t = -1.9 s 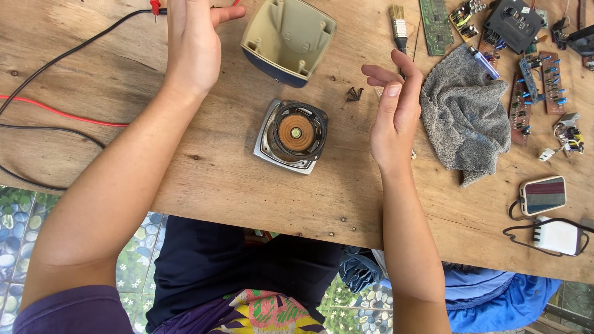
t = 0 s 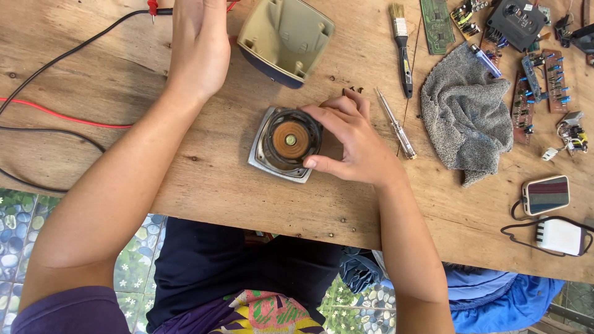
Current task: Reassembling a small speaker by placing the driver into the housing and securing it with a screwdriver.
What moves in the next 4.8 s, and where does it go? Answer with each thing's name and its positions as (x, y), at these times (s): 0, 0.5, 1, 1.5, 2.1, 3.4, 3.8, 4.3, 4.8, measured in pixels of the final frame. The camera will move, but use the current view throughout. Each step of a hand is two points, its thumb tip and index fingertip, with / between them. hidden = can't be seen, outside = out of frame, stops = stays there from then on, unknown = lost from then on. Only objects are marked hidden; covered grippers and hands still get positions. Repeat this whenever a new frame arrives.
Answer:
dark speaker housing with beige interior: (286, 39) (286, 39) (286, 39) (286, 39) (286, 39) (274, 36) (282, 38) (283, 32) (317, 39)
left hand: outside outside outside outside outside/(200, 1) outside (275, 40)/outside (288, 77)/outside (290, 36)/outside
right hand: (305, 166)/(299, 114) (428, 90)/(391, 91) (414, 86)/(381, 83) (397, 82)/(374, 76) (367, 106)/(363, 64) (379, 97)/(372, 65) (376, 97)/(371, 65) (377, 98)/(372, 66) (388, 96)/(382, 62)

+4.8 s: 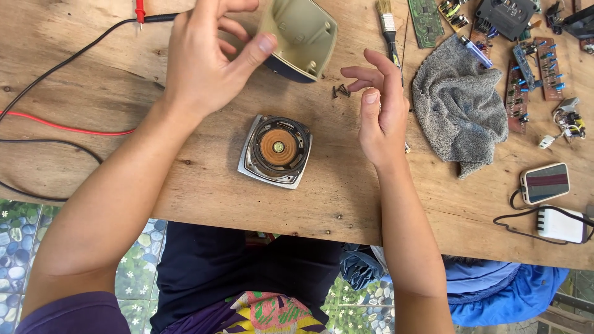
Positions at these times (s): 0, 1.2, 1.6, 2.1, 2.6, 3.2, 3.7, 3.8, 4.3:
left hand: (272, 36)/(247, 1) (222, 14)/(236, 12) (272, 103)/outside (242, 21)/(230, 13) (242, 22)/(235, 7) (246, 27)/(236, 15) (245, 28)/(238, 20) stops
right hand: (373, 90)/(366, 57) (402, 81)/(395, 53) stops

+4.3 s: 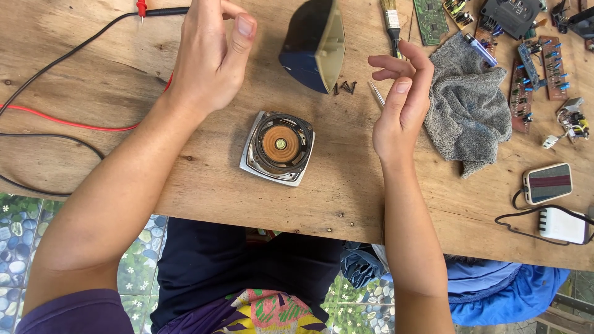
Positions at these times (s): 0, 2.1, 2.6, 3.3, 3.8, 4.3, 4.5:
dark speaker housing with beige interior: (313, 45) (313, 45) (313, 45) (288, 33) (289, 36) stops
speaker driver with orange cone: (280, 144) (280, 144) (280, 144) (280, 144) (280, 144) (277, 145) (298, 130)
right hand: (405, 78)/(400, 50) (368, 85)/(377, 48) (370, 84)/(378, 48) (339, 98)/(350, 54) (307, 172)/(302, 90) (276, 177)/(282, 117) (292, 168)/(316, 100)

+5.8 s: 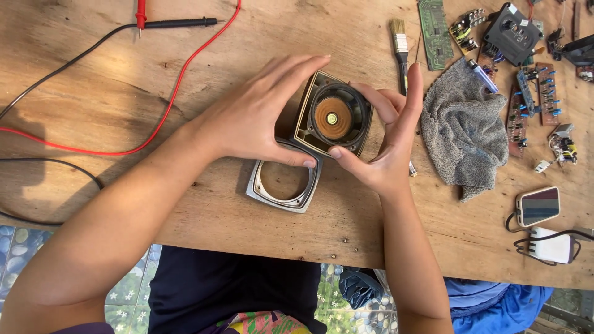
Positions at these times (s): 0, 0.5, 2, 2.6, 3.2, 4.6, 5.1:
dark speaker housing with beige interior: (329, 115) (325, 118) (320, 105) (321, 121) (327, 120) (327, 123) (339, 127)
silver square speaker frame: (284, 176) (284, 176) (407, 94) (328, 118) (331, 115) (356, 106) (390, 85)
left hand: (317, 167)/(328, 59) (313, 164)/(328, 59) (303, 154)/(306, 28) (303, 169)/(320, 44) (307, 160)/(317, 74) (301, 167)/(325, 57) (317, 158)/(333, 88)
right hand: (330, 145)/(417, 69) (333, 152)/(405, 69) (363, 156)/(384, 140) (328, 175)/(345, 127) (338, 165)/(373, 84) (365, 161)/(393, 92) (396, 145)/(423, 88)

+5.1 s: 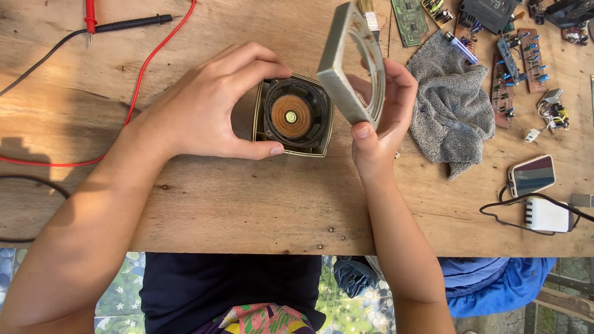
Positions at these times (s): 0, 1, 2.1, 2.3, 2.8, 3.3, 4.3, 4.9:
dark speaker housing with beige interior: (293, 115) (302, 123) (302, 123) (302, 121) (296, 122) (291, 122) (305, 121) (301, 121)
speaker driver with orange cone: (294, 114) (287, 117) (259, 44) (237, 32) (235, 42) (232, 43) (298, 118) (298, 119)
silver square speaker frame: (353, 67) (333, 78) (328, 99) (305, 115) (300, 116) (298, 115) (305, 117) (300, 116)
left hand: (283, 150)/(289, 75) (281, 149)/(279, 79) (243, 48)/(237, 24) (207, 22)/(219, 30) (200, 26)/(228, 44) (196, 28)/(224, 43) (305, 161)/(296, 84) (296, 161)/(297, 84)
right hand: (359, 128)/(385, 67) (350, 132)/(361, 71) (344, 157)/(363, 77) (324, 164)/(345, 83) (317, 167)/(337, 83) (310, 163)/(328, 79) (308, 165)/(339, 67) (309, 167)/(339, 68)

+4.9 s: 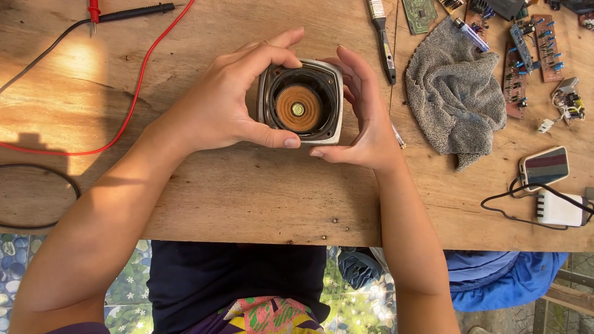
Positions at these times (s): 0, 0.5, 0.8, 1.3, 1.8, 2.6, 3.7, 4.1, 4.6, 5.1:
dark speaker housing with beige interior: (302, 106) (301, 105) (306, 105) (304, 106) (302, 107) (308, 104) (301, 110) (294, 107) (271, 92) (283, 103)
speaker driver with orange cone: (299, 104) (301, 99) (304, 99) (304, 105) (301, 103) (307, 98) (301, 106) (294, 104) (271, 90) (282, 102)
silver square speaker frame: (302, 102) (302, 101) (305, 101) (305, 103) (301, 102) (308, 97) (302, 104) (295, 102) (270, 88) (283, 100)
left hand: (297, 148)/(298, 69) (288, 162)/(298, 39) (292, 158)/(289, 56) (290, 158)/(289, 61) (279, 156)/(280, 62) (282, 153)/(286, 53) (281, 157)/(281, 62) (282, 158)/(281, 61) (256, 143)/(254, 45) (271, 152)/(266, 55)
right hand: (311, 155)/(341, 52) (313, 154)/(341, 52) (315, 155)/(330, 62) (314, 161)/(335, 64) (312, 157)/(329, 64) (311, 157)/(340, 52) (310, 157)/(320, 67) (309, 160)/(325, 63) (358, 78)/(355, 71) (332, 87)/(329, 88)

